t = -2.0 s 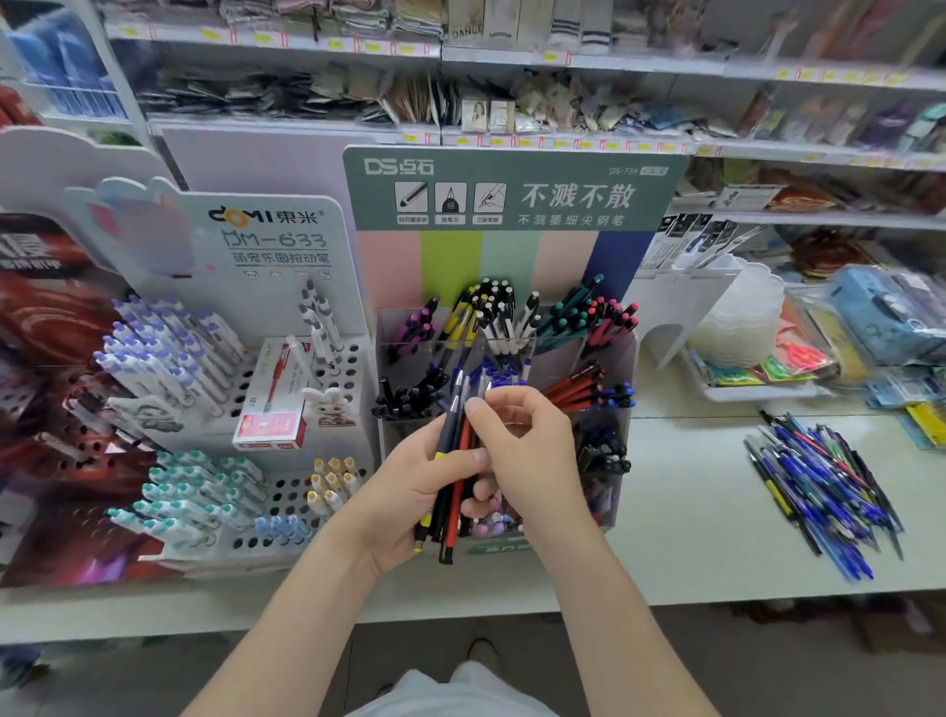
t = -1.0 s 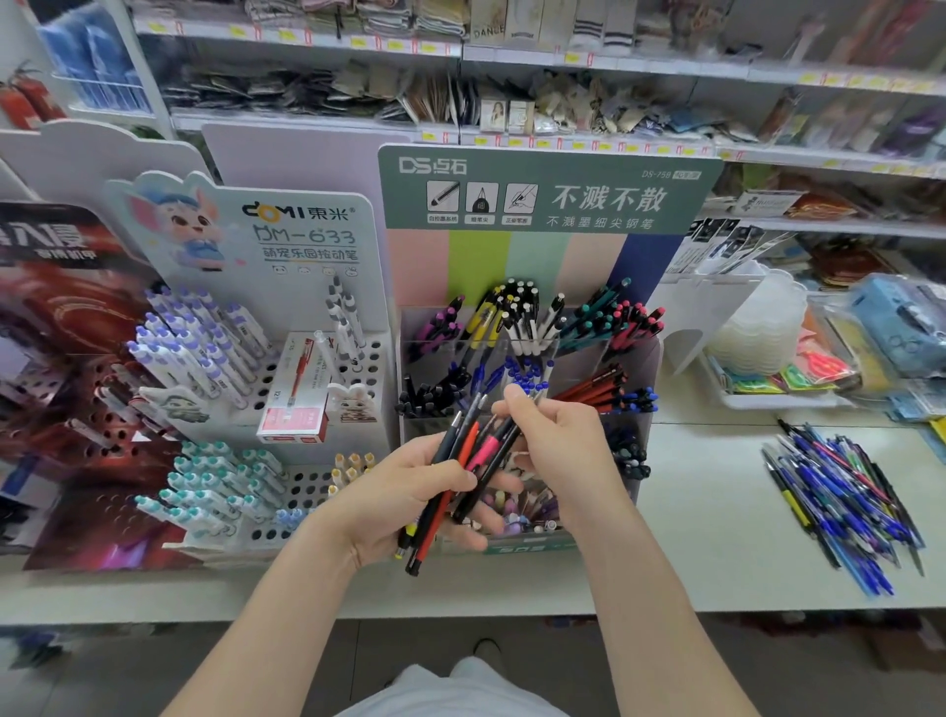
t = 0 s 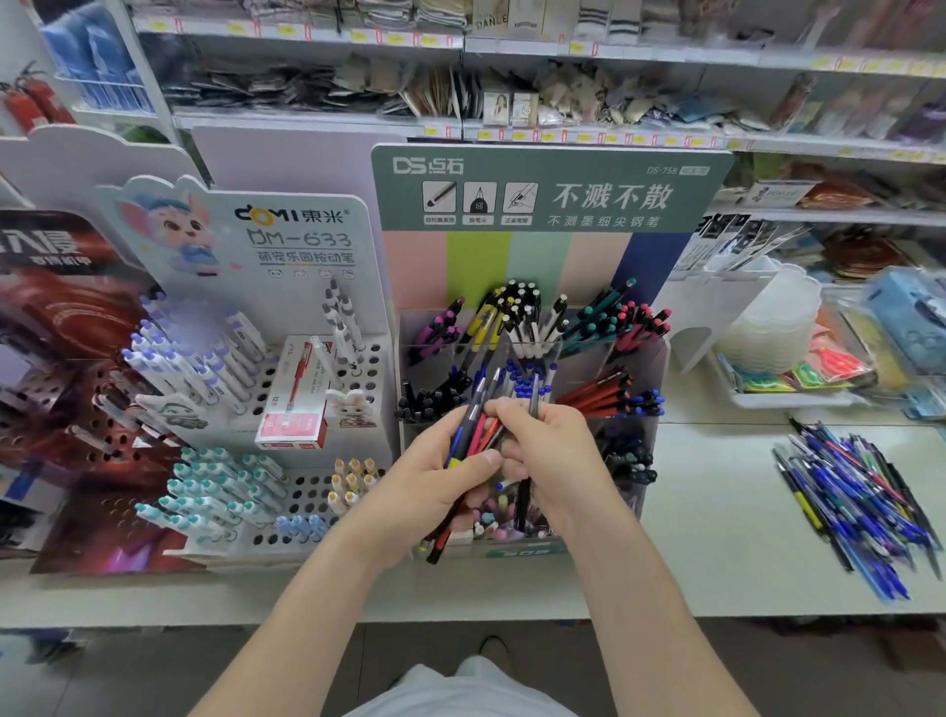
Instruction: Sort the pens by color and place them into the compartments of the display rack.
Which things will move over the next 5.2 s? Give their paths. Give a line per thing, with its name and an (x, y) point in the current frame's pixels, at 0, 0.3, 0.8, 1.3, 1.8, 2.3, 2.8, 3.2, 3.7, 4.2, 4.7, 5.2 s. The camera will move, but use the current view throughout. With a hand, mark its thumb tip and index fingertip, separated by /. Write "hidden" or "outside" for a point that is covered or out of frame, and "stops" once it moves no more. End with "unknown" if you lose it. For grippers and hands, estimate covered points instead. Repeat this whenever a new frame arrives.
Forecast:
bunch of black, red and blue pens: (464, 455) (462, 459) (470, 441) (475, 422) (374, 413) (375, 414) (387, 416) (387, 420) (382, 416) (489, 431) (525, 423) (571, 396)
small bunch of black pens: (528, 451) (526, 448) (531, 421) (546, 361) (444, 397) (420, 402) (425, 398) (424, 404) (424, 404) hidden hidden hidden
red pen: (467, 466) (458, 486) (434, 456) (411, 427) (389, 399) (389, 406) (400, 409) (400, 412) (399, 406) (515, 431) (581, 404) (602, 398)
black pen with pink grip: (486, 436) hidden hidden hidden hidden (378, 401) (391, 404) (391, 407) (390, 404) (501, 413) (538, 395) (597, 369)
black pen with blue grip: (461, 441) (462, 443) (467, 435) (466, 424) (364, 420) (364, 421) (377, 424) (377, 428) (372, 428) (476, 433) (515, 412) (563, 397)
left hand: (500, 454)/(513, 421) (497, 456)/(513, 399) (494, 441)/(516, 420) (497, 425)/(516, 388) (389, 404)/(398, 396) (385, 415)/(385, 411) (395, 418)/(383, 396) (397, 422)/(389, 406) (394, 414)/(401, 406) (509, 427)/(523, 415) (545, 402)/(556, 417) (596, 382)/(589, 368)
right hand: (498, 407)/(485, 417) (497, 404)/(481, 412) (528, 370)/(519, 372) (552, 354)/(528, 354) (471, 390)/(459, 363) (473, 391)/(461, 384) (470, 383)/(464, 371) (466, 408)/(434, 361) (448, 427)/(433, 375) (533, 393)/(521, 399) (616, 393)/(594, 384) (607, 370)/(588, 379)

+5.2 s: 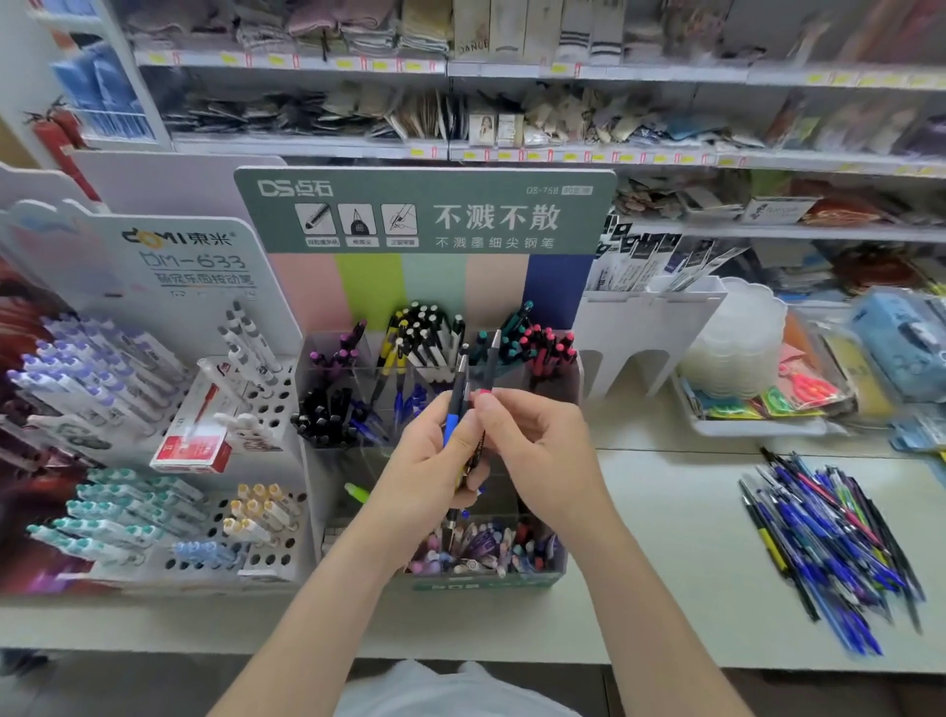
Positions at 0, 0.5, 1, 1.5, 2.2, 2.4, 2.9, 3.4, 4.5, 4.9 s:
bunch of black, red and blue pens: (460, 424) (499, 339) (480, 327) (476, 344) hidden hidden hidden hidden hidden hidden
black pen with pink grip: (483, 396) (609, 364) (573, 326) (552, 337) hidden hidden hidden hidden hidden hidden
black pen with yellow grip: hidden hidden hidden hidden (529, 395) (439, 321) (397, 338) (397, 338) hidden hidden
black pen with blue grip: (451, 426) (494, 346) (473, 326) (473, 351) (416, 407) (371, 392) (399, 403) (603, 418) (543, 428) hidden
left hand: (480, 411)/(486, 395) (512, 333)/(527, 322) (498, 347)/(472, 309) (502, 335)/(507, 335) (425, 392)/(444, 380) (371, 403)/(394, 387) (396, 400)/(403, 396) (523, 475)/(530, 451) (728, 601)/(734, 608) (830, 598)/(824, 611)
right hand: (485, 398)/(466, 408) (598, 344)/(602, 335) (557, 321)/(579, 356) (584, 336)/(599, 304) (537, 405)/(538, 388) (446, 316)/(443, 313) (415, 405)/(418, 391) (620, 415)/(610, 419) (814, 679)/(784, 662) (897, 673)/(871, 666)

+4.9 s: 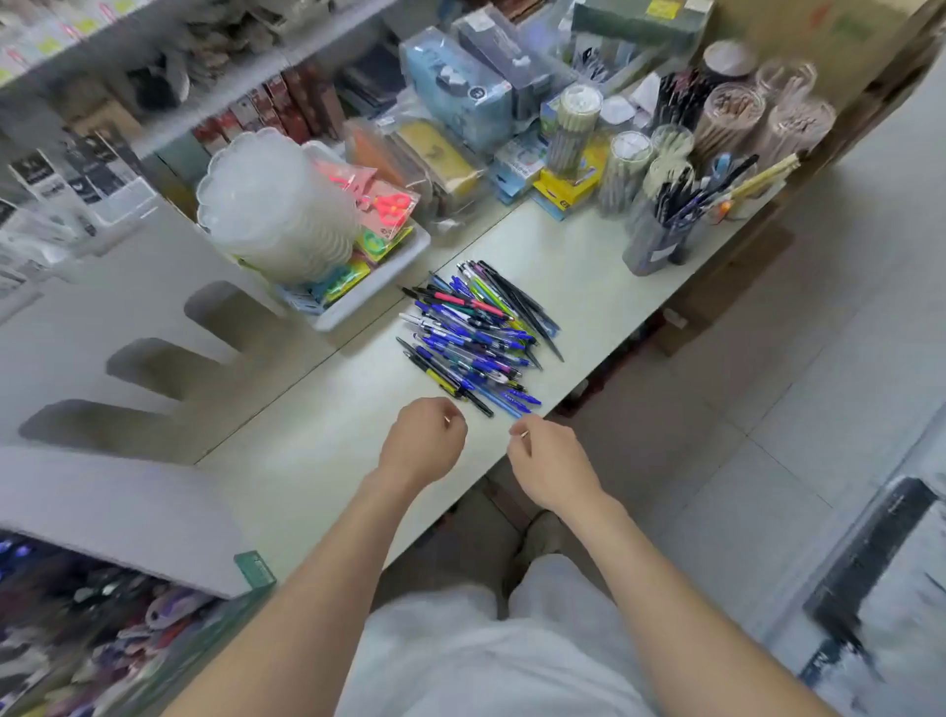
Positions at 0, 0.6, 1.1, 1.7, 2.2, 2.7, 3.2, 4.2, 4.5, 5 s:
bunch of mostly blue pens: (455, 375) (455, 375) (437, 384) (423, 387) (417, 401) (409, 399) (405, 378) outside outside outside
left hand: (451, 420)/(461, 427) (425, 385)/(401, 327) (417, 392)/(393, 356) (432, 359)/(396, 392) (429, 381)/(417, 396) (431, 395)/(417, 397) (411, 353)/(405, 366) outside/(138, 716) outside outside
right hand: (518, 437)/(513, 437) (515, 412)/(522, 389) (467, 409)/(463, 387) (456, 404)/(440, 374) (455, 405)/(423, 388) (489, 399)/(469, 405) (458, 382)/(446, 408) outside outside outside

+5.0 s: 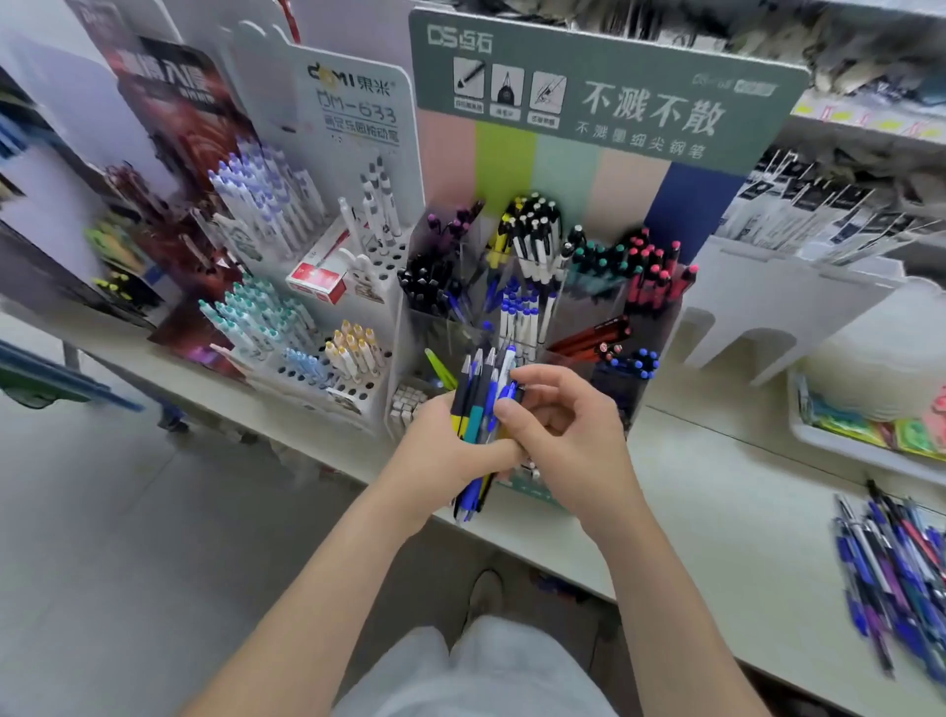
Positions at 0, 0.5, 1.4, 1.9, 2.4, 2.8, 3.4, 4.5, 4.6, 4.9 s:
bunch of mostly blue pens: (482, 429) (469, 389) (413, 323) (424, 312) (430, 307) (445, 304) (416, 316) (405, 296) (405, 295) (402, 274)
pair of yellow and black pens: hidden hidden (440, 346) (467, 313) (460, 281) (486, 282) (514, 261) (479, 202) (480, 207) (484, 221)
light blue pen: hidden hidden hidden hidden hidden hidden hidden (435, 257) (431, 250) (414, 228)
left hand: (525, 442)/(519, 410) (506, 377)/(505, 377) (438, 311)/(449, 303) (454, 308)/(461, 296) (450, 318)/(450, 313) (454, 328)/(459, 315) (451, 281)/(460, 291) (432, 270)/(412, 205) (429, 263)/(410, 205) (420, 250)/(384, 198)
right hand: (501, 402)/(513, 377) (496, 348)/(510, 333) (477, 287)/(474, 283) (465, 330)/(462, 306) (453, 300)/(448, 282) (442, 273)/(449, 309) (509, 229)/(491, 237) (481, 197)/(493, 177) (474, 199)/(476, 188) (419, 297)/(428, 294)

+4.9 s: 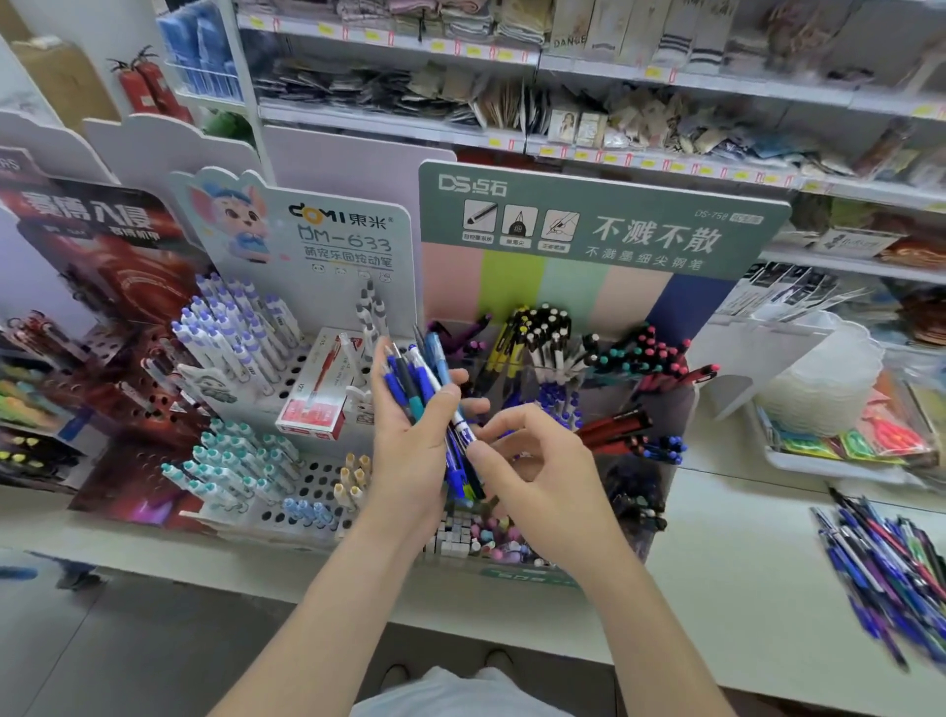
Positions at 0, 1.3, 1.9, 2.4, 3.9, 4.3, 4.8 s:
bunch of mostly blue pens: (436, 414) (474, 474) (473, 483) (430, 457) (417, 456) (437, 452) (448, 438)
clear pens with blue caps: (409, 392) (484, 437) (500, 401) (522, 385) (485, 408) (476, 410) (476, 410)
light blue pen: (440, 364) hidden hidden hidden (433, 407) (451, 403) (456, 387)
left hand: (453, 387)/(401, 336) (499, 494)/(495, 377) (487, 495)/(509, 469) (441, 462)/(445, 380) (439, 437)/(437, 404) (457, 434)/(460, 407) (468, 410)/(480, 397)
right hand: (476, 447)/(486, 443) (481, 398)/(489, 422) (525, 334)/(515, 360) (526, 395)/(537, 383) (496, 436)/(503, 412) (487, 432)/(487, 422) (479, 476)/(472, 445)

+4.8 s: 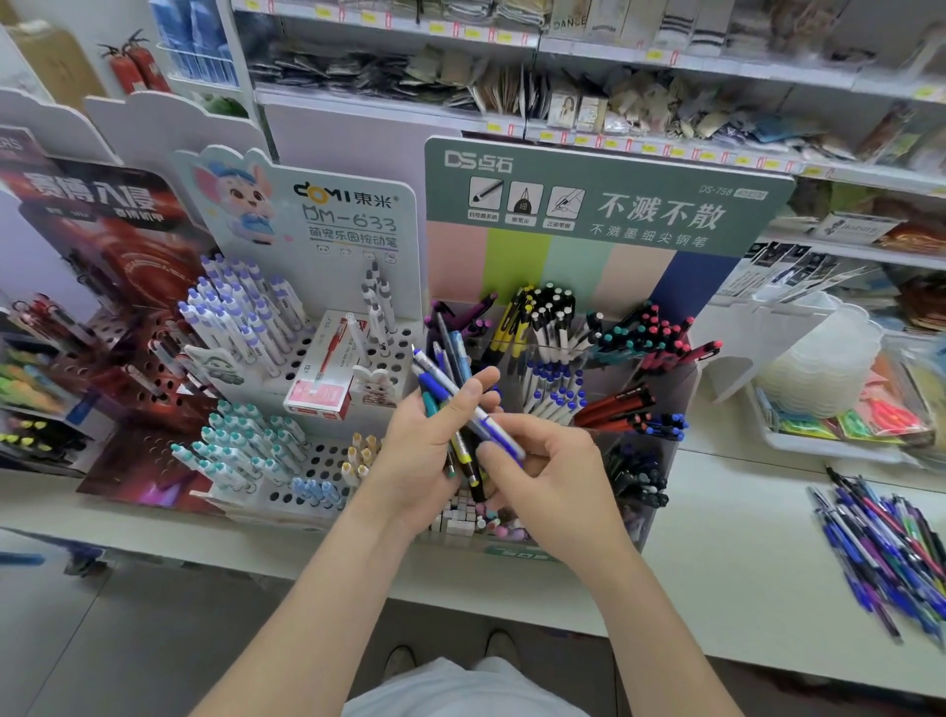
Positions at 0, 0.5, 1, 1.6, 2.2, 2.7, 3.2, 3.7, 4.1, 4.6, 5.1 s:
bunch of mostly blue pens: (455, 414) (458, 412) (442, 409) (425, 405) (455, 410) (453, 416) (446, 420) (403, 407) (401, 406) (424, 405) (441, 418)
slim black pen: (466, 461) hidden hidden (436, 392) (457, 371) (459, 368) (463, 396) (501, 407) (445, 373) hidden hidden
light blue pen: (463, 364) (454, 378) (446, 391) (439, 383) hidden hidden hidden hidden hidden (435, 378) (631, 421)
left hand: (475, 385)/(486, 374) (476, 381)/(478, 370) (460, 388)/(446, 350) (439, 407)/(435, 344) (471, 425)/(472, 377) (466, 429)/(476, 385) (462, 429)/(474, 394) (415, 400)/(409, 371) (423, 387)/(419, 371) (447, 389)/(446, 350) (455, 381)/(462, 365)
right hand: (487, 450)/(479, 420) (485, 435)/(495, 439) (484, 459)/(500, 434) (494, 439)/(489, 416) (485, 427)/(480, 421) (473, 423)/(466, 421) (478, 426)/(470, 436) (538, 409)/(543, 448) (449, 381)/(453, 391) (471, 420)/(462, 421) (688, 423)/(661, 419)

